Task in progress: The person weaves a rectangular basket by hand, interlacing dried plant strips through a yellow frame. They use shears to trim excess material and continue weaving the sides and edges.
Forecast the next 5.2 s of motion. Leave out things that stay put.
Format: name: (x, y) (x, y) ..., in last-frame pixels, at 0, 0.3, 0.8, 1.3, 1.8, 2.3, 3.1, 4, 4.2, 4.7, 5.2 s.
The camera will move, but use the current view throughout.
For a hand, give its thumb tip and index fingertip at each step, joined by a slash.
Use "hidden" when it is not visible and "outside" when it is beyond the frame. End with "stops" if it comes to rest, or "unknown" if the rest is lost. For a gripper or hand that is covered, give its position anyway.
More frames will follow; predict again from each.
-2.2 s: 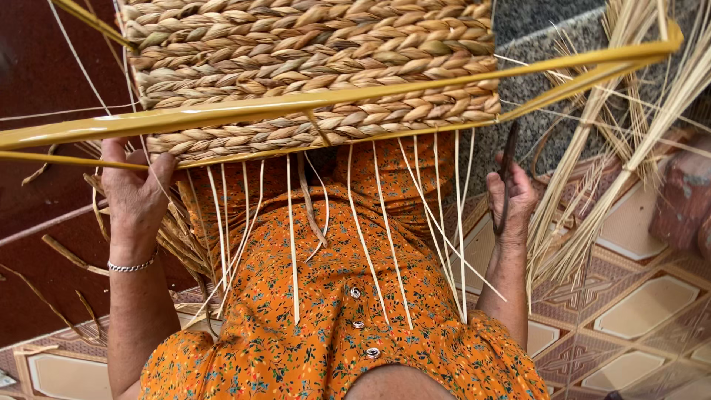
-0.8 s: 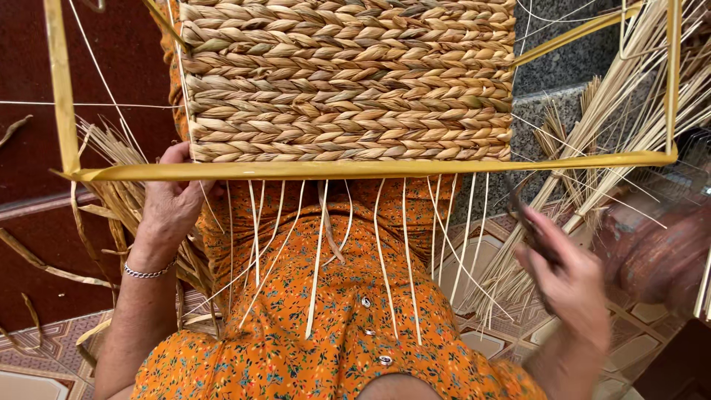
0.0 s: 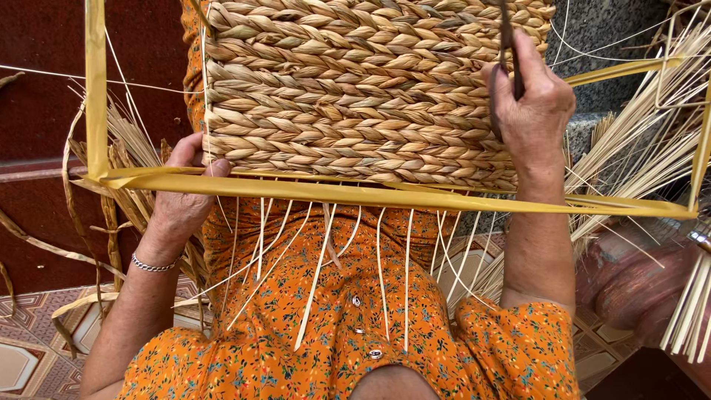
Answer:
woven rectangular basket with yellow frame: (372, 89) (377, 90) (370, 88) (373, 88) (368, 87) (371, 88) (381, 82) (396, 88) (398, 92) (402, 93) (398, 81)
dark metal shears: (507, 61) (502, 82) (489, 79) (479, 81) (513, 73) (454, 99) (543, 204) (484, 196) (482, 205) (500, 223) (459, 179)
left hand: (226, 161)/(217, 134) (228, 158)/(217, 132) (222, 159)/(214, 135) (223, 162)/(215, 138) (217, 162)/(211, 140) (215, 163)/(209, 138) (224, 125)/(209, 108) (285, 114)/(296, 111) (375, 111)/(379, 107) (398, 137)/(394, 121) (403, 120)/(401, 114)
right hand: (483, 73)/(505, 35) (493, 101)/(510, 65) (468, 109)/(500, 61) (463, 105)/(492, 61) (490, 81)/(526, 43) (452, 133)/(468, 81) (528, 209)/(552, 188) (481, 204)/(491, 198) (463, 217)/(483, 208) (489, 217)/(510, 211) (437, 216)/(469, 162)

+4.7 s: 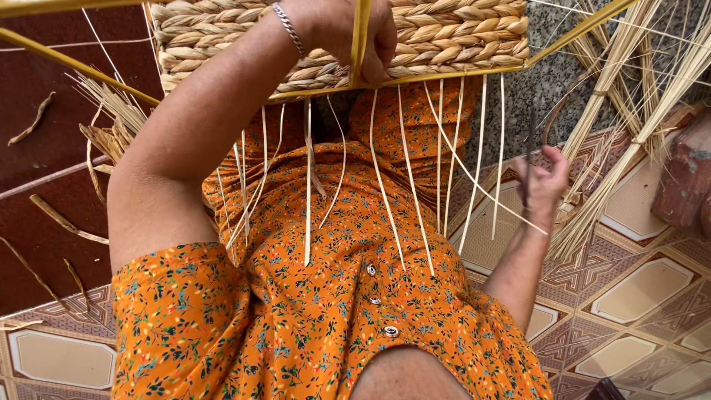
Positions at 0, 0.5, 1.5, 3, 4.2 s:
woven rectangular basket with yellow frame: (372, 33) (363, 20) (363, 29) outside outside
dark metal shears: (529, 167) (455, 118) (537, 151) outside outside
left hand: (378, 85)/(371, 69) (379, 65)/(377, 58) (321, 16)/outside outside outside
right hand: (514, 161)/(540, 151) (437, 164)/(464, 95) (519, 148)/(543, 110) outside outside

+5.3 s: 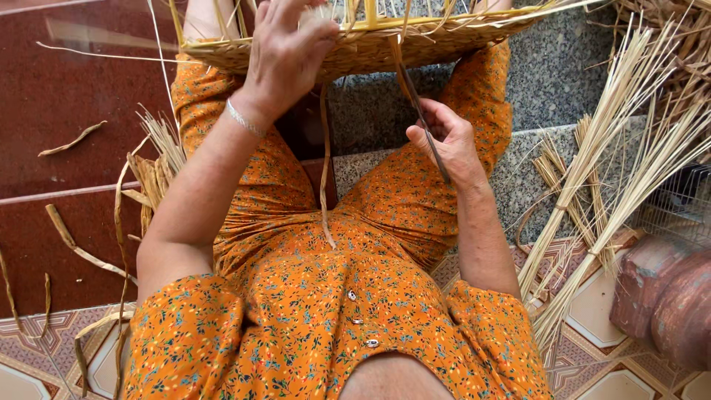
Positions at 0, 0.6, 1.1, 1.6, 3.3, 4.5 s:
woven rectangular basket with yellow frame: (367, 39) (351, 45) (336, 46) (350, 45) (412, 19) (392, 37)
dark metal shears: (423, 120) (417, 104) (476, 154) (486, 217) hidden (533, 221)
left hand: (326, 41)/(332, 30) (392, 73)/(395, 62) (372, 84)/(369, 51) (429, 71)/(437, 12) outside (453, 65)/(448, 52)
right hand: (409, 132)/(416, 103) (413, 103)/(400, 89) (458, 149)/(475, 132) (487, 222)/(505, 214) (525, 16)/outside (513, 42)/(514, 54)

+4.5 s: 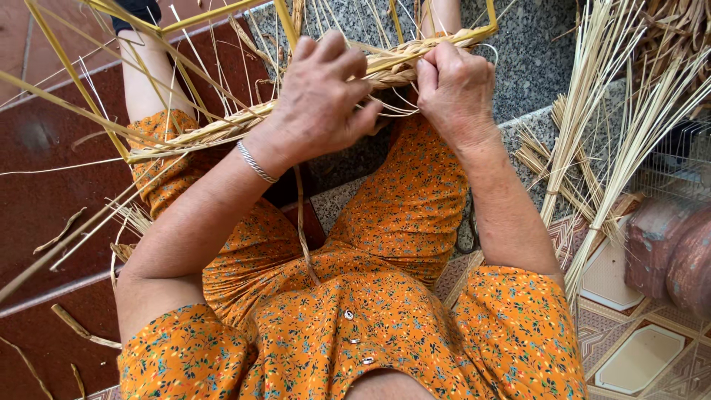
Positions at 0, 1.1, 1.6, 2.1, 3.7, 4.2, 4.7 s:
woven rectangular basket with yellow frame: (311, 78) (313, 64) (297, 68) (293, 76) (293, 76) (300, 91) (283, 91)
left hand: (367, 91)/(360, 81) (363, 18)/(367, 18) unknown
right hand: (422, 55)/(427, 65) outside (414, 43)/outside (431, 31)/outside (266, 145)/(255, 47) (245, 124)/(218, 94) (261, 62)/(242, 49)

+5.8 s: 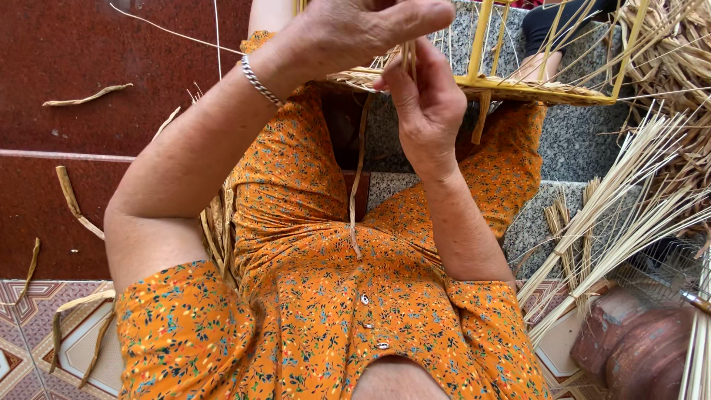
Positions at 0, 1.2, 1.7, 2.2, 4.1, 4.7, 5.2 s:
left hand: (438, 22)/(420, 32) (367, 67)/(351, 57) (351, 95)/(348, 90) (340, 77)/(346, 62) (313, 50)/(305, 12) (327, 27)/(321, 26) (314, 23)/outside
right hand: (392, 79)/(398, 46) (396, 90)/(397, 78) (390, 90)/(395, 97) (396, 87)/(402, 100) (449, 79)/(452, 49) (456, 70)/(452, 54) (456, 64)/(454, 52)

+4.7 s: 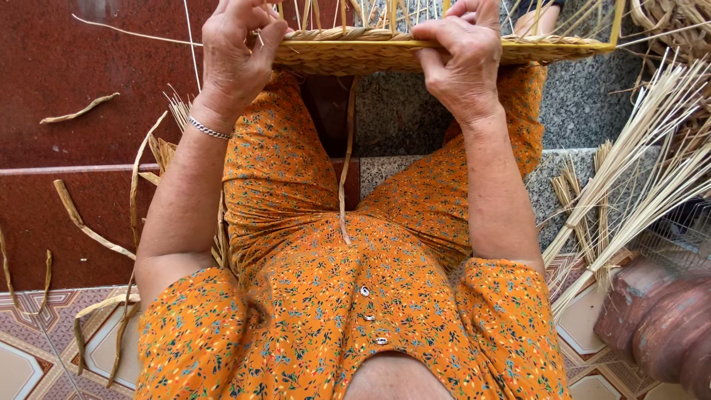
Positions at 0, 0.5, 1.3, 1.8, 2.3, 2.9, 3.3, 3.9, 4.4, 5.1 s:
woven rectangular basket with yellow frame: (428, 44) (428, 37) (408, 56) (417, 46) (393, 71) (375, 99) (367, 103) (353, 104) (361, 97) (359, 97)
left hand: (286, 15)/(279, 14) (275, 13)/outside (269, 76)/(268, 68) (271, 74)/(267, 63) (227, 112)/(194, 61) (245, 111)/(256, 103) (249, 108)/(257, 91) (240, 112)/(269, 108) (252, 119)/(275, 121) (253, 117)/(271, 120)
right hand: (425, 44)/(416, 28) (422, 37)/(418, 25) (523, 85)/(528, 76) (523, 90)/(529, 80) (395, 146)/(391, 134) (307, 127)/(312, 135) (294, 136)/(304, 141) (288, 150)/(290, 140) (292, 159)/(292, 156) (285, 187)/(290, 187)

